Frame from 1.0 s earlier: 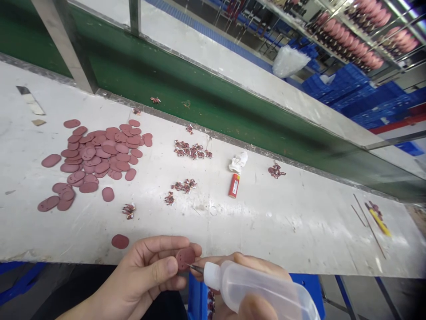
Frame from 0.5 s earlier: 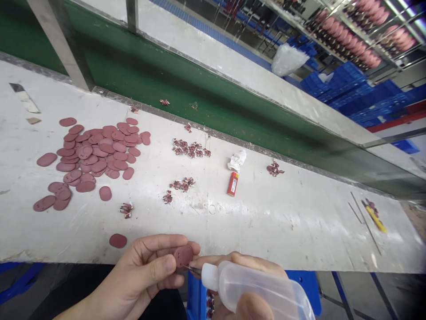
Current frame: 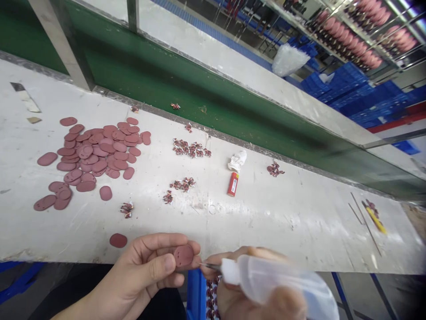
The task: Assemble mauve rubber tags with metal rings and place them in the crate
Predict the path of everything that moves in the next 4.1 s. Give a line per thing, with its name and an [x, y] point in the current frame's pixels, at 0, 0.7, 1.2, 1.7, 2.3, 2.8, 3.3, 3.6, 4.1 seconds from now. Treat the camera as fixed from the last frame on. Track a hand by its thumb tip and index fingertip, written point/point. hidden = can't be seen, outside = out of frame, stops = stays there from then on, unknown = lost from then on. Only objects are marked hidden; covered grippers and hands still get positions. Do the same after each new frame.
clear plastic glue bottle: [276, 284] [250, 221] stops
mauve oval rubber tag: [183, 256] [150, 226] [140, 220] [129, 214] [157, 233] [158, 235] [161, 237] stops
metal ring with mauve strap: [175, 106] [175, 106] [204, 100] [184, 129] [169, 224] [171, 229] [170, 229] [172, 233] [170, 234]
left hand: [180, 249]/[185, 239] [150, 224]/[150, 212] unknown
right hand: [291, 268]/[255, 246] [295, 250]/[261, 245] [202, 91]/[203, 91] [185, 128]/[187, 137] [155, 236]/[163, 230] [157, 246]/[168, 237] [157, 252]/[169, 236] [162, 245]/[170, 238] [162, 248]/[170, 239]

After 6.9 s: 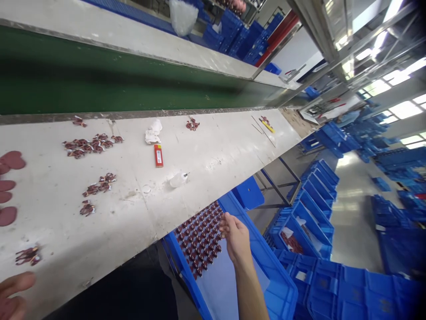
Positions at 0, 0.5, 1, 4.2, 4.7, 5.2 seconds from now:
clear plastic glue bottle: [178, 180] [175, 174] [144, 214] hidden hidden [146, 187]
mauve oval rubber tag: hidden [34, 285] [48, 262] [60, 258] [63, 259] [51, 260]
right hand: [225, 212]/[220, 217] [179, 165]/[171, 169] [126, 206]/[114, 215] unknown

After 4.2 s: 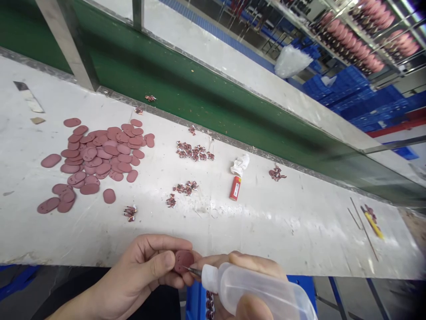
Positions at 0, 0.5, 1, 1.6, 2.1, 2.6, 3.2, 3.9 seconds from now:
clear plastic glue bottle: hidden hidden [274, 247] [252, 218] stops
mauve oval rubber tag: [184, 260] [183, 261] [179, 257] hidden hidden [128, 223] [164, 239] [168, 238]
metal ring with mauve strap: [150, 98] [150, 98] [150, 98] [150, 98] [196, 101] [194, 124] [178, 237] [180, 234]

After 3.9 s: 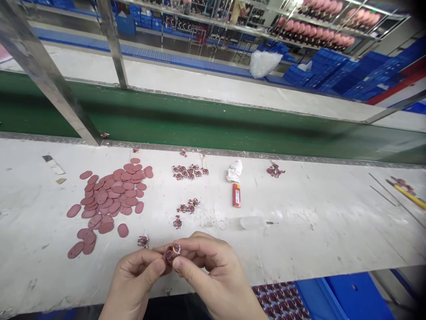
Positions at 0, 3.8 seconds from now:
left hand: [166, 256]/[165, 266] [188, 272]/[184, 255]
right hand: [172, 257]/[167, 251] [277, 223]/[252, 217]

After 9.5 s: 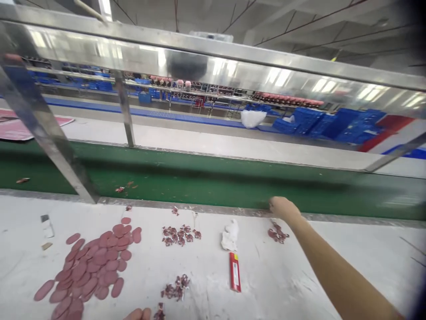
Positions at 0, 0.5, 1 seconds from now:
metal ring with mauve strap: [270, 207] [247, 259] outside

